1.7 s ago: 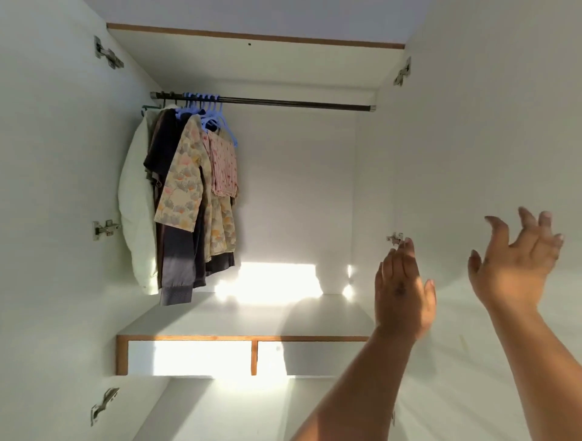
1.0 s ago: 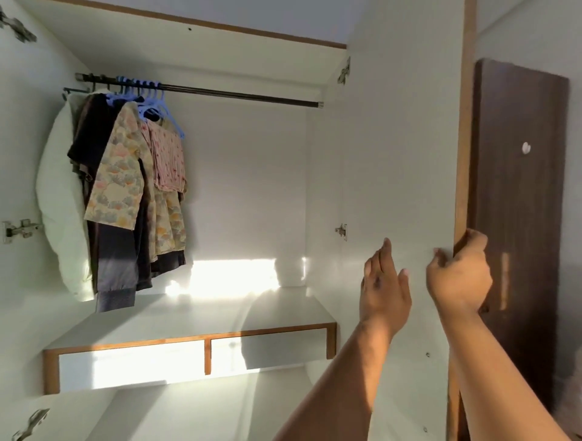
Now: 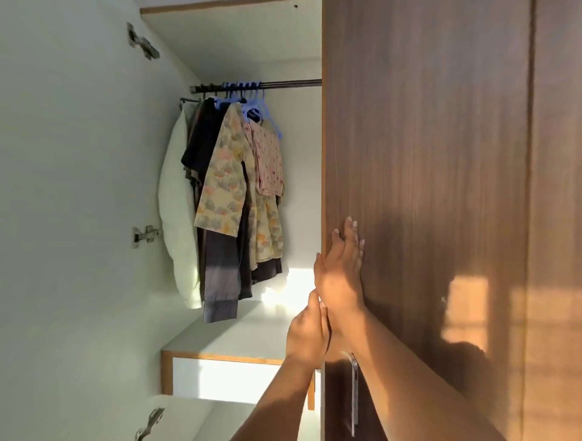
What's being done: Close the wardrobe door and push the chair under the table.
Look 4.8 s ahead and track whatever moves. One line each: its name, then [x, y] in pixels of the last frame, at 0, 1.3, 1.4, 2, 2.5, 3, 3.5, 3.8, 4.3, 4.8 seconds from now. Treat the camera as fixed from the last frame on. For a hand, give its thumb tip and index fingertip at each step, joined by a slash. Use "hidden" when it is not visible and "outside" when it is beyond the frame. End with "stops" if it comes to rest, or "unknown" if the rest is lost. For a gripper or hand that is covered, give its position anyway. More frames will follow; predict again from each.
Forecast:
wooden wardrobe door with K mark: [427, 236] [384, 229] [384, 229] [393, 247] [344, 319] stops
wooden wardrobe door with padlock: [65, 232] [65, 232] [65, 232] [65, 232] [65, 232] [65, 232] outside outside outside [170, 288]
left hand: [324, 302]/[323, 294] [307, 280]/[310, 270] [307, 280]/[310, 269] [305, 294]/[293, 267] [267, 316]/[247, 292] [7, 412]/[7, 422] outside outside outside [249, 380]/[233, 326]
right hand: [320, 254]/[335, 233] [311, 243]/[319, 227] [311, 242]/[319, 226] [311, 266]/[316, 242] [280, 307]/[286, 288] [91, 384]/[109, 367] outside outside outside [229, 325]/[254, 296]

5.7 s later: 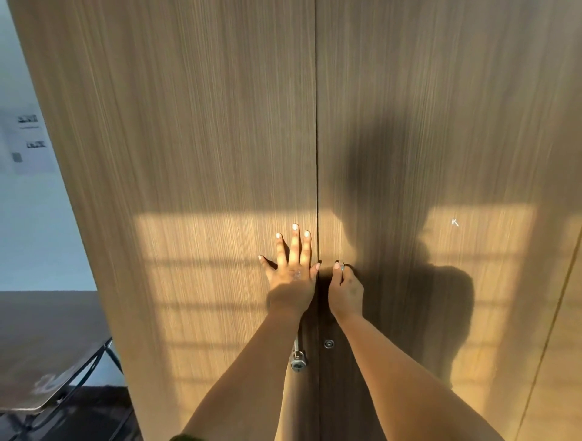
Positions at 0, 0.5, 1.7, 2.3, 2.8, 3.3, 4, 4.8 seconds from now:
wooden wardrobe door with padlock: [200, 223] [199, 221] [205, 239] [150, 404] stops
left hand: [317, 262]/[303, 232] [318, 262]/[298, 234] [314, 288]/[298, 251] outside/[117, 421] unknown
right hand: [339, 268]/[332, 273] [339, 267]/[332, 268] [327, 303]/[348, 285] outside/[191, 398] unknown

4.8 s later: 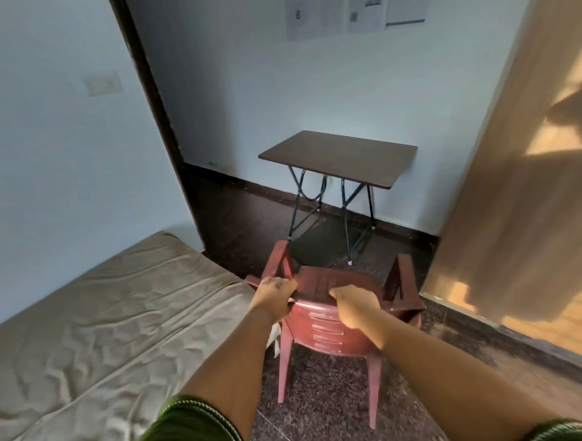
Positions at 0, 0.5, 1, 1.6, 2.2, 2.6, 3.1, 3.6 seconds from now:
maroon plastic chair: [329, 314] [341, 286] [338, 256] [325, 226] [297, 225] [285, 229] [287, 229] [280, 234]
left hand: [291, 297]/[293, 292] [316, 233]/[314, 228] [322, 191]/[322, 179] [297, 152]/[298, 139] [250, 177]/[251, 168] [229, 185]/[218, 193] [253, 192]/[236, 191] [238, 197]/[227, 195]
right hand: [350, 302]/[329, 289] [376, 241]/[367, 225] [366, 192]/[362, 177] [335, 155]/[334, 138] [278, 175]/[280, 178] [256, 200]/[257, 194] [267, 204]/[270, 204] [254, 205]/[255, 203]

